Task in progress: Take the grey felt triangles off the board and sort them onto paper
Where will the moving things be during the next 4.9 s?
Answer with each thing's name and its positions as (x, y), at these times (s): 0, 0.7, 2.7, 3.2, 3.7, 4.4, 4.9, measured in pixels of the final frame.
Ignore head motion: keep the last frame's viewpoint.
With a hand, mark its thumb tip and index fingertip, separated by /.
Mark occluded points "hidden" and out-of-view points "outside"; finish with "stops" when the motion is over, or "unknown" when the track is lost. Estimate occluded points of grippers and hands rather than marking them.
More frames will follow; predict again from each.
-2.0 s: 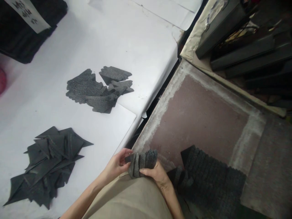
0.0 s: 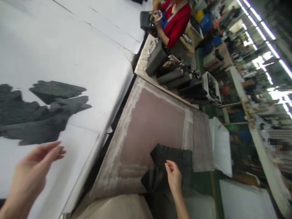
small stack of grey felt triangles: (148, 180) (154, 177) (31, 117) outside outside outside hidden
thin stack of grey felt triangles: (156, 180) (161, 178) hidden hidden (127, 156) (97, 150) hidden
left hand: (63, 146)/(62, 143) (148, 181)/(148, 175) (11, 111)/(1, 106) unknown

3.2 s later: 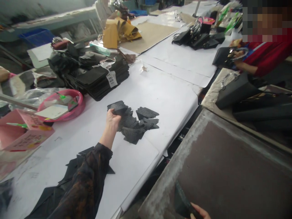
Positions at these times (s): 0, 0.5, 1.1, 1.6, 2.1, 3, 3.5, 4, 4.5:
small stack of grey felt triangles: (124, 117) (115, 107) stops
thin stack of grey felt triangles: hidden (183, 200) (159, 171) hidden hidden hidden hidden hidden hidden

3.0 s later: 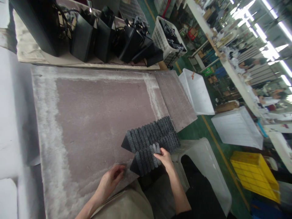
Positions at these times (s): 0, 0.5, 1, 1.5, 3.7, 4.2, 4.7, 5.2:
left hand: (123, 172)/(125, 169) (123, 173)/(125, 169) (126, 173)/(130, 168) (131, 171)/(134, 165) unknown
right hand: (154, 152)/(155, 152) (153, 158)/(152, 153) (151, 164)/(149, 158) (147, 168)/(145, 160) unknown

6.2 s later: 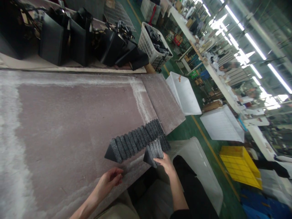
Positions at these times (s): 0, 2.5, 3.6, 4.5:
left hand: (123, 175)/(122, 173) outside (120, 171)/(119, 170) (119, 173)/(118, 171)

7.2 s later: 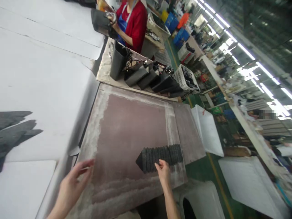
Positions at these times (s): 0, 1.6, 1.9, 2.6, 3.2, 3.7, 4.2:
stack of grey felt triangles: (148, 160) (148, 160) (146, 159) (142, 156) (140, 152) (147, 156) (152, 158)
right hand: (157, 162)/(159, 161) (150, 168)/(152, 161) unknown

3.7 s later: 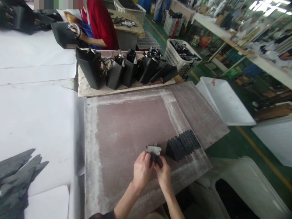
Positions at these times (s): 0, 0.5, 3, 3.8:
left hand: (150, 160)/(151, 162) (159, 170)/(160, 165) unknown
right hand: (156, 162)/(156, 157) (161, 166)/(161, 163) (189, 151)/(191, 150) (177, 147)/(181, 146)

